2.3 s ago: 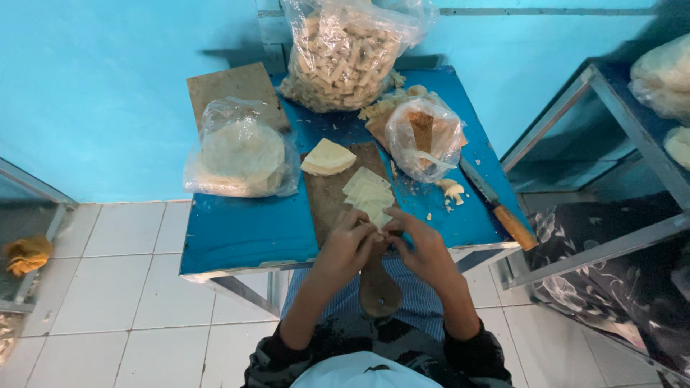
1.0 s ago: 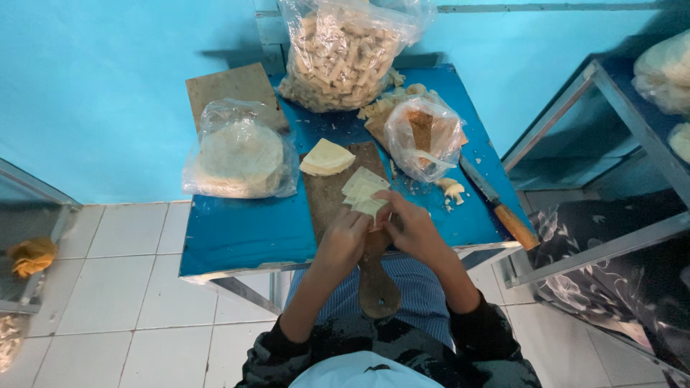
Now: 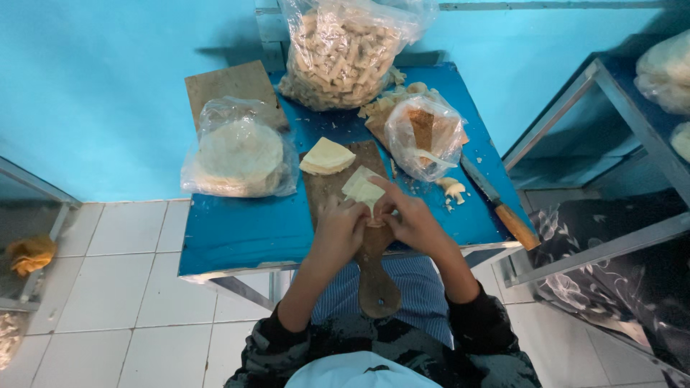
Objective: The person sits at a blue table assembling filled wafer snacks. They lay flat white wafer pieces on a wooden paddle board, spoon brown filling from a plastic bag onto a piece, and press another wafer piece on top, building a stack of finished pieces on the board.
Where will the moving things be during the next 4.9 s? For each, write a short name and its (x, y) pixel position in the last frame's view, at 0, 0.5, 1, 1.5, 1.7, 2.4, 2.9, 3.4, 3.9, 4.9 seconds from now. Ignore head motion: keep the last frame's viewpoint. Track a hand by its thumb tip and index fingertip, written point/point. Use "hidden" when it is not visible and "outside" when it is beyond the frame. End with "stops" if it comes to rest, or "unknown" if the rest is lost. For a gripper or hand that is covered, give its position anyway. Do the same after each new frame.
small white plastic spoon: (433, 157) (433, 157) (433, 157) (433, 157) (433, 157) (433, 157) (433, 157) (433, 157) (433, 151) (433, 137)
thin white wafer piece: (372, 211) (374, 211) (373, 212) (370, 210) (368, 204) (364, 192) (381, 211) (536, 129) hidden hidden
left hand: (363, 221)/(365, 218) (361, 214)/(363, 212) (363, 219)/(364, 216) (363, 215)/(364, 212) (364, 206)/(363, 200) (362, 216)/(355, 180) (381, 217)/(368, 179) (363, 212)/(349, 185) (360, 216)/(344, 202) (363, 215)/(357, 199)
right hand: (381, 218)/(371, 175) (379, 221)/(376, 187) (383, 221)/(383, 187) (382, 229)/(377, 201) (380, 223)/(373, 192) (374, 200)/(373, 170) (390, 212)/(392, 179) (522, 139)/(577, 136) (434, 142)/(438, 124) (439, 137)/(442, 121)

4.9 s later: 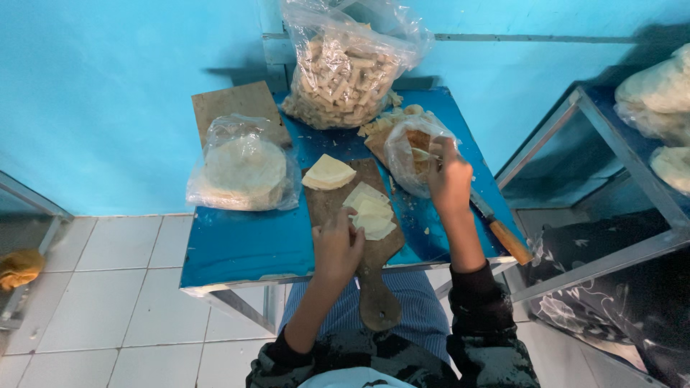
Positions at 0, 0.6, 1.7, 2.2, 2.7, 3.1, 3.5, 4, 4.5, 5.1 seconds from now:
small white plastic spoon: (429, 156) (442, 162) (446, 155) (440, 163) (438, 164) (438, 163) (441, 164) (390, 219) (379, 224) (437, 179)
right hand: (435, 157)/(438, 141) (459, 161)/(468, 145) (462, 157)/(469, 144) (449, 160)/(457, 146) (446, 162)/(454, 147) (448, 163)/(456, 149) (458, 162)/(469, 150) (412, 219)/(416, 200) (405, 227)/(405, 211) (453, 189)/(464, 174)

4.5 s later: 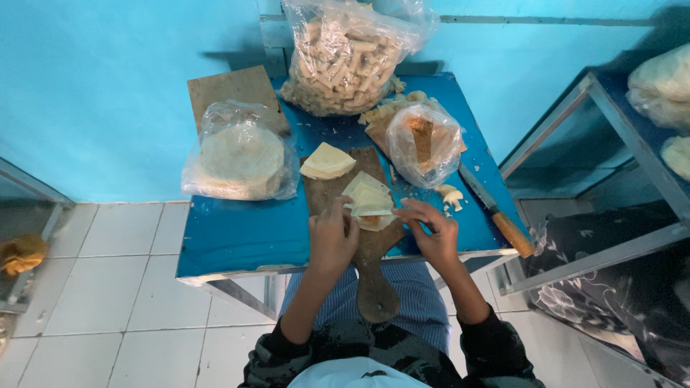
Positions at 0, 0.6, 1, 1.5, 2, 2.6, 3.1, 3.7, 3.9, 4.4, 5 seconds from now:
small white plastic spoon: (379, 213) (440, 168) (430, 155) stops
thin white wafer piece: (375, 220) (375, 220) (379, 218) (379, 218) (378, 214) (376, 211) (375, 206) stops
left hand: (355, 221)/(351, 202) (360, 221)/(356, 201) (366, 220)/(366, 200) (371, 220)/(371, 203) (371, 221)/(372, 209) (371, 228)/(369, 225) (372, 222)/(371, 217) (365, 218)/(368, 208) (366, 216)/(365, 213) (364, 218)/(365, 215) (363, 211)/(361, 208)
right hand: (406, 217)/(406, 201) (456, 179)/(467, 163) (421, 192)/(429, 177) (388, 219)/(394, 195) (382, 226)/(388, 201) (387, 228)/(381, 202) (385, 226)/(381, 198) (379, 214)/(372, 177) stops

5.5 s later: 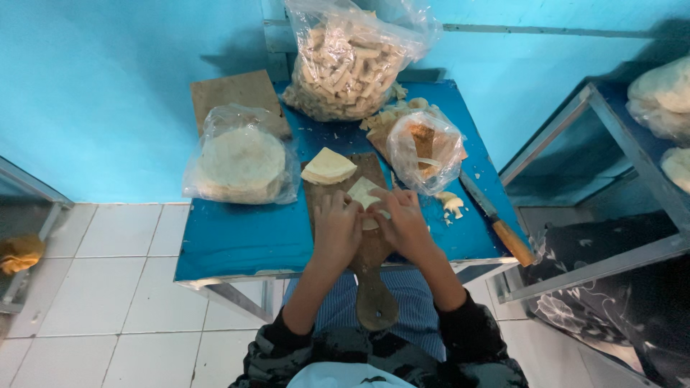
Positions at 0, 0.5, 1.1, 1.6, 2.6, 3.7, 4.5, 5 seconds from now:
small white plastic spoon: (430, 163) (430, 163) (430, 163) (430, 163) hidden (411, 197) (407, 195) (430, 160)
thin white wafer piece: (367, 208) (353, 195) (372, 218) (406, 1) hidden hidden hidden hidden
left hand: (361, 217)/(359, 212) (350, 209)/(347, 190) (368, 218)/(356, 189) (361, 212)/(350, 191) (363, 221)/(358, 214) (357, 219)/(355, 205) (359, 218)/(353, 198) (368, 216)/(367, 202)
right hand: (371, 215)/(370, 194) (365, 201)/(362, 184) (379, 218)/(385, 179) (452, 37)/outside (427, 156)/(424, 141) (445, 196)/(454, 181) (438, 199)/(448, 184) (415, 193)/(427, 180)

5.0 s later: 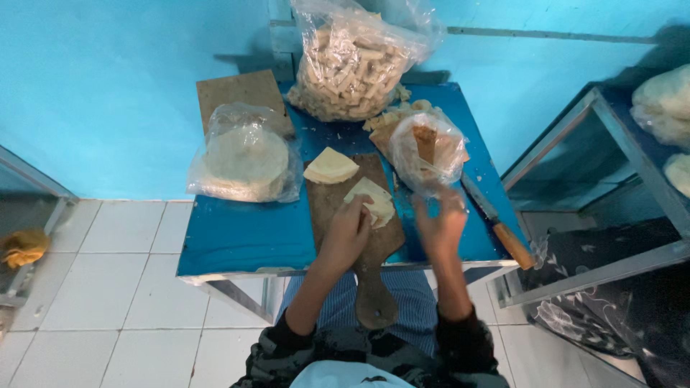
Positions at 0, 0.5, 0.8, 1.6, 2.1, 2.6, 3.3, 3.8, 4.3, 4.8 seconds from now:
thin white wafer piece: (378, 211) (379, 211) (380, 212) (376, 209) (373, 206) (370, 206) (370, 204) (370, 199) (369, 198) (369, 193)
left hand: (369, 216)/(369, 203) (372, 222)/(370, 218) (371, 222)/(371, 217) (374, 221)/(372, 217) (373, 225)/(372, 218) (366, 216)/(369, 209) (366, 214)/(365, 210) (361, 216)/(365, 212) (363, 208)/(363, 203) (358, 205)/(357, 200)
right hand: (417, 195)/(429, 182) (393, 213)/(398, 196) (391, 212)/(396, 197) (385, 225)/(390, 205) (382, 221)/(382, 194) (381, 215)/(377, 192) (378, 219)/(377, 204) (378, 212)/(378, 195) (374, 214)/(372, 189) (371, 205)/(370, 182)

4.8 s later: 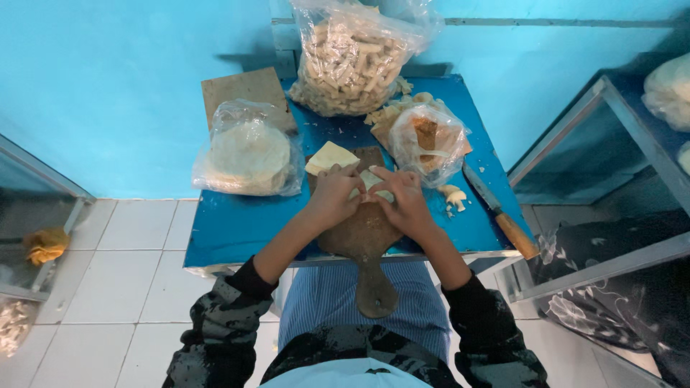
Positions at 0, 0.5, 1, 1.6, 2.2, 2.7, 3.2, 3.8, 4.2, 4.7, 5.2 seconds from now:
small white plastic spoon: (433, 153) (433, 153) (433, 153) hidden hidden (432, 151) (431, 143) (446, 144) (448, 150) (393, 186) (387, 186)
thin white wafer piece: (370, 185) (366, 176) (381, 173) (405, 161) hidden hidden hidden hidden hidden hidden hidden
left hand: (362, 200)/(361, 194) (360, 186)/(363, 167) (380, 183)/(373, 153) (382, 188)/(371, 148) (382, 177)/(375, 161) (380, 178)/(374, 165) (380, 175)/(373, 165) (363, 195)/(348, 183) (362, 205)/(349, 197) (361, 201)/(349, 194) (359, 193)/(353, 194)
right hand: (374, 199)/(373, 176) (375, 192)/(371, 160) (388, 178)/(411, 139) (410, 169)/(437, 138) (443, 86)/(445, 52) (440, 156)/(435, 138) (436, 146)/(432, 127) (471, 140)/(475, 129) (479, 149)/(486, 143) (421, 187)/(425, 171) (416, 191)/(422, 175)

